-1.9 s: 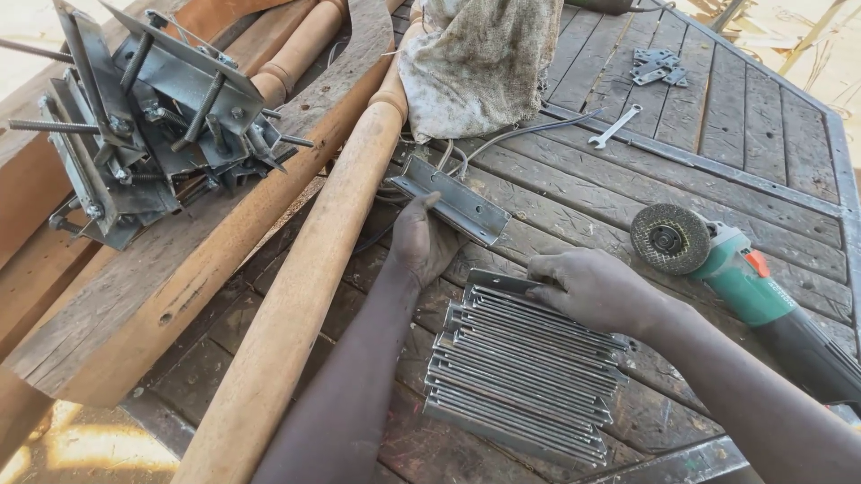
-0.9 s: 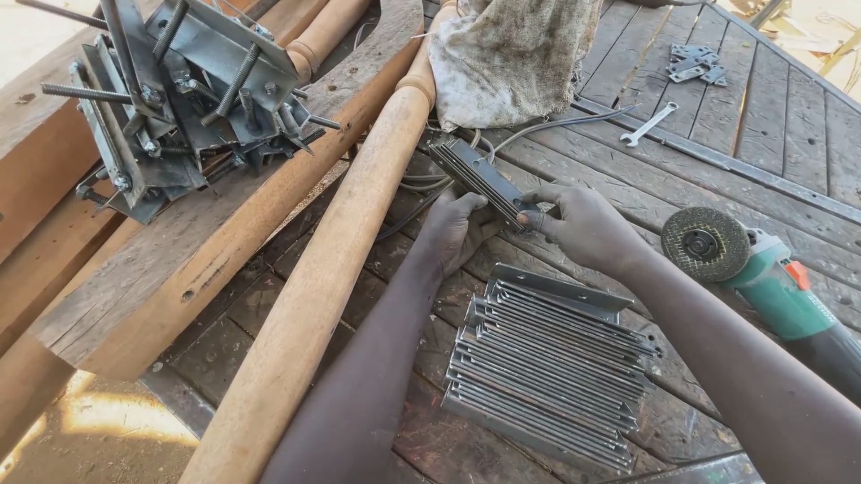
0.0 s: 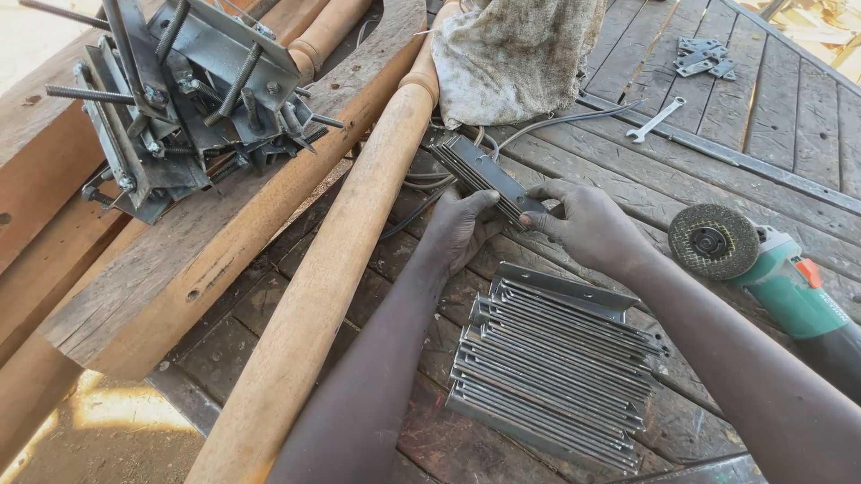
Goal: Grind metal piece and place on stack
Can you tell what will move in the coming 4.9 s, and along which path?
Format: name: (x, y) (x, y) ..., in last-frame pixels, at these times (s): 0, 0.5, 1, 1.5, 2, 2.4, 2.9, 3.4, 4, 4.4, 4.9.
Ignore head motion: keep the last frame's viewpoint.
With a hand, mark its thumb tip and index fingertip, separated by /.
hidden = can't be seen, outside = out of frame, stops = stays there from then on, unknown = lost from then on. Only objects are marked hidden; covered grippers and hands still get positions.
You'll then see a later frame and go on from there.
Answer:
stack of metal angle brackets: (484, 177) (486, 181) (486, 180) (487, 182) (486, 183) (479, 192) (469, 190) (497, 161) (536, 174) (468, 192) (458, 192)
rusty angle bracket: (566, 286) (555, 289) (565, 284) (588, 288) (667, 240) (511, 169) (482, 186) (527, 179) (593, 186) (495, 188) (473, 190)
left hand: (501, 190)/(487, 172) (488, 195)/(483, 189) (489, 195)/(488, 186) (489, 196)/(483, 185) (486, 199)/(483, 182) (454, 170)/(485, 162) (479, 185)/(482, 174) (519, 203)/(510, 172) (539, 203)/(533, 183) (472, 172)/(476, 175) (454, 172)/(457, 174)
right hand: (519, 215)/(526, 191) (571, 292)/(569, 284) (574, 304)/(572, 315) (581, 319)/(582, 242) (657, 226)/(622, 211) (510, 168)/(504, 154) (507, 220)/(518, 196) (527, 227)/(533, 171) (545, 219)/(554, 205) (569, 327)/(579, 288) (584, 330)/(574, 286)

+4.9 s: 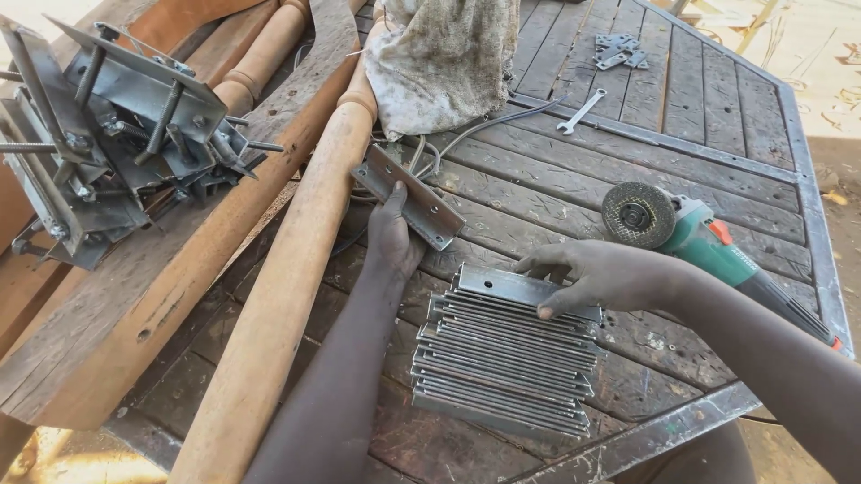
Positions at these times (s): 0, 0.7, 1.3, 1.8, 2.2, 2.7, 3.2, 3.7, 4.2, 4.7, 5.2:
metal angle bracket: (495, 419) (495, 419) (482, 424) (487, 276) (412, 190) (414, 202) (409, 192) (408, 195) (398, 184) hidden hidden
metal angle bracket: hidden hidden hidden (482, 417) (482, 417) (482, 417) (482, 417) (465, 410) (472, 309) (402, 203) (404, 202)
left hand: (400, 182)/(404, 183) (405, 188)/(414, 182) (404, 186)/(414, 178) (344, 179)/(415, 158) (338, 167)/(411, 143) (385, 165)/(415, 165) (413, 186)/(424, 176) (412, 187)/(420, 174) (345, 181)/(406, 159) (366, 169)/(404, 166) (377, 166)/(405, 164)
right hand: (530, 312)/(521, 273) (536, 452)/(546, 430) (520, 449)/(523, 432) (529, 279)/(534, 293) (438, 175)/(449, 184) (450, 243)/(446, 197) (467, 378)/(492, 362) (507, 422)/(495, 414) (500, 299)/(504, 291) (421, 191)/(438, 168) (509, 285)/(522, 276)

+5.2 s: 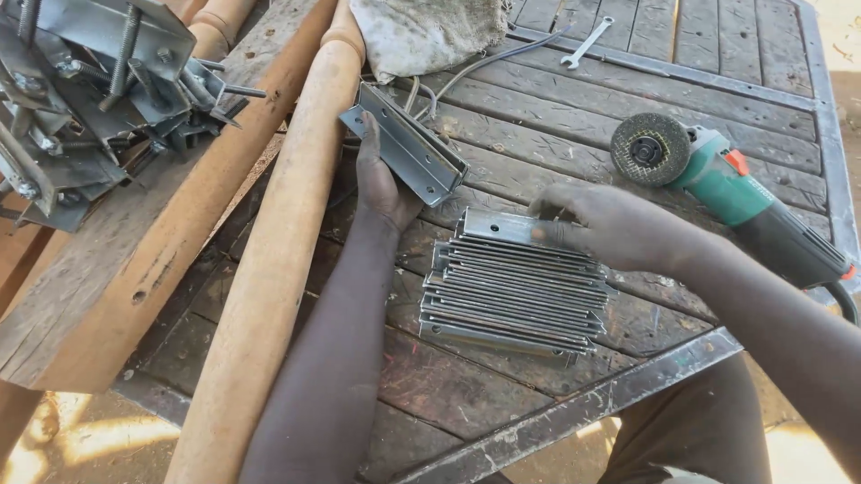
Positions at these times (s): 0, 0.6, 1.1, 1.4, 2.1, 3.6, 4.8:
metal angle bracket: (496, 342) (496, 342) (487, 344) (493, 247) (409, 142) (402, 142) hidden
metal angle bracket: hidden hidden hidden (494, 337) (494, 337) (481, 325) (408, 139)
left hand: (371, 106)/(400, 105) (361, 114)/(409, 104) (362, 113)/(409, 98) (331, 123)/(386, 93) (403, 116)/(412, 116) (393, 115)/(410, 113) (326, 110)/(400, 90)
right hand: (519, 226)/(531, 219) (535, 362)/(545, 340) (540, 357)/(528, 345) (536, 257)/(548, 265) (494, 193)/(509, 186) (531, 356)/(531, 339) (503, 197)/(512, 179)

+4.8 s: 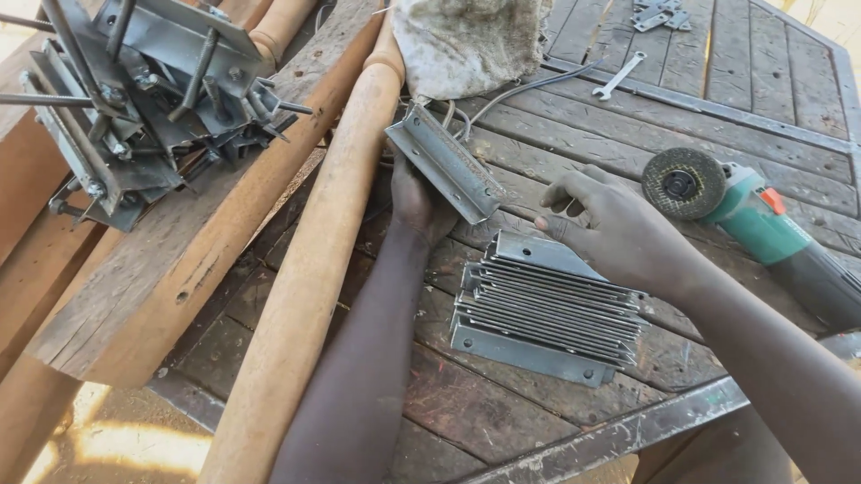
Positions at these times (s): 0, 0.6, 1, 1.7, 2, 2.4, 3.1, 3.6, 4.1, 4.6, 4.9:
stack of metal angle brackets: (445, 164) (453, 160) (450, 161) (451, 162) (451, 164) (445, 157) (447, 161) (444, 166) (447, 162) (431, 135) (432, 157)
metal angle bracket: (530, 356) (530, 356) (530, 356) (514, 345) (515, 363) (523, 186) (439, 165) (436, 168) (439, 164) (426, 133) hidden
metal angle bracket: hidden hidden hidden hidden hidden (527, 341) (527, 341) (527, 341) (514, 339) (514, 204) (428, 161)
left hand: (372, 130)/(443, 115) (393, 125)/(450, 119) (391, 133)/(456, 119) (391, 134)/(455, 117) (391, 134)/(462, 118) (394, 119)/(454, 111) (422, 128)/(455, 131) (419, 136)/(453, 135) (419, 131)/(459, 135) (386, 135)/(442, 119) (383, 129)/(455, 118)
right hand: (540, 223)/(548, 206) (554, 267)/(561, 249) (573, 312)/(579, 302) (564, 367)/(560, 354) (564, 372)/(558, 346) (543, 189)/(549, 197) (556, 282)/(559, 250) (588, 365)/(590, 340) (568, 362)/(564, 343) (552, 211)/(564, 227) (462, 182)/(472, 150)

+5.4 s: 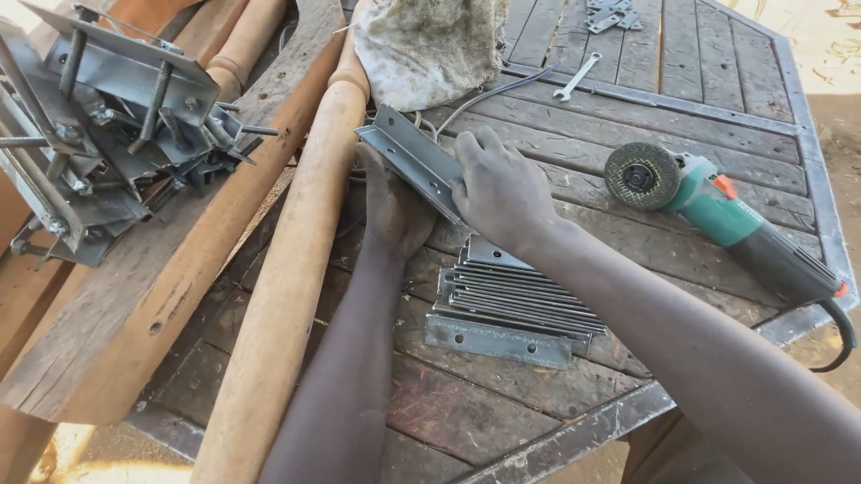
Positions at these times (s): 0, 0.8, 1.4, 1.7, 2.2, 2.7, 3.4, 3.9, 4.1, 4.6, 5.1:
stack of metal angle brackets: (417, 164) (485, 134) (481, 139) (482, 142) (482, 141) (483, 140) (482, 142) (482, 143) (484, 141) (485, 140) (477, 134)
metal angle bracket: (414, 163) (502, 154) (497, 161) (499, 161) (500, 161) (502, 160) (500, 159) (500, 160) (503, 159) (502, 159) hidden
nested pair of metal angle brackets: (499, 340) (499, 340) (499, 340) (499, 340) (499, 340) (499, 340) (499, 340) (480, 337) (471, 338) (680, 239) (513, 168)
left hand: (351, 133)/(421, 114) (524, 158)/(453, 89) (514, 175)/(442, 113) (510, 180)/(441, 116) (497, 179)/(441, 115) (507, 178)/(445, 115) (504, 178)/(440, 119) (500, 184)/(446, 117) (503, 182)/(448, 115) (502, 175)/(442, 113) (460, 143)/(450, 112)
right hand: (457, 188)/(467, 168) (502, 173)/(499, 104) (539, 215)/(541, 210) (532, 295)/(550, 266) (515, 212)/(523, 182) (539, 264)/(535, 238) (542, 351)/(555, 318) (541, 346)/(545, 344) (518, 351)/(510, 328) (662, 264)/(667, 211) (511, 186)/(520, 155)

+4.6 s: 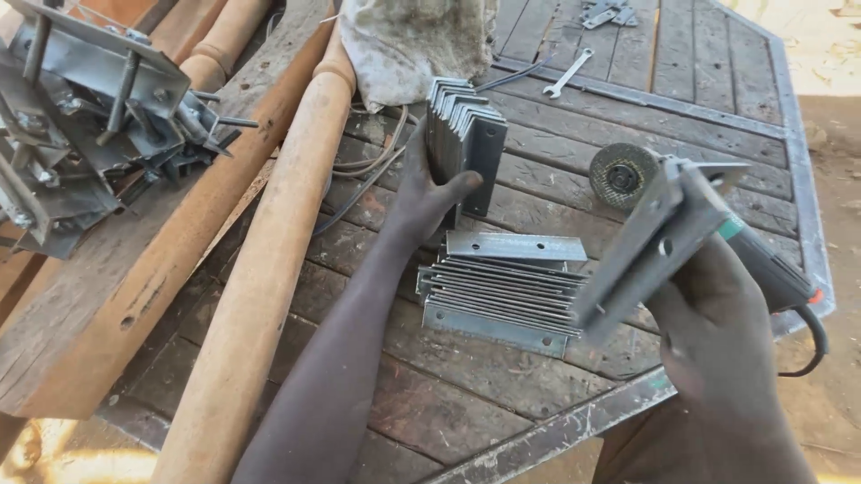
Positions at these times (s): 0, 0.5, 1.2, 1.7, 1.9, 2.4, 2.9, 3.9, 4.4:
stack of metal angle brackets: (465, 141) (459, 135) (466, 141) (464, 141) (466, 136) (467, 142) (467, 142) (462, 139) (377, 133)
nested pair of metal angle brackets: (655, 249) (495, 170) (488, 164) (484, 165) (488, 154) (489, 163) (488, 163) (483, 163) (395, 155)
metal angle bracket: (515, 247) (515, 247) (515, 247) (499, 238) (533, 229) (570, 221) (586, 251) stops
metal angle bracket: (495, 328) (495, 328) (495, 328) (495, 328) (495, 328) (495, 328) (495, 328) (469, 328) (564, 368)
left hand: (480, 179)/(425, 112) (440, 144)/(433, 111) (485, 190)/(427, 108) (485, 191)/(429, 112) (478, 187)/(429, 112) (478, 187)/(430, 114) (476, 187)/(432, 112) (472, 184)/(421, 109) (409, 174)/(330, 105)
right hand: (635, 274)/(642, 221) (490, 189)/(500, 158) (494, 241)/(504, 220) (516, 243)/(515, 220) (566, 218)/(556, 217) (608, 227)/(617, 232) (529, 355)/(536, 321) (510, 336)/(507, 326) (596, 392)/(596, 363)

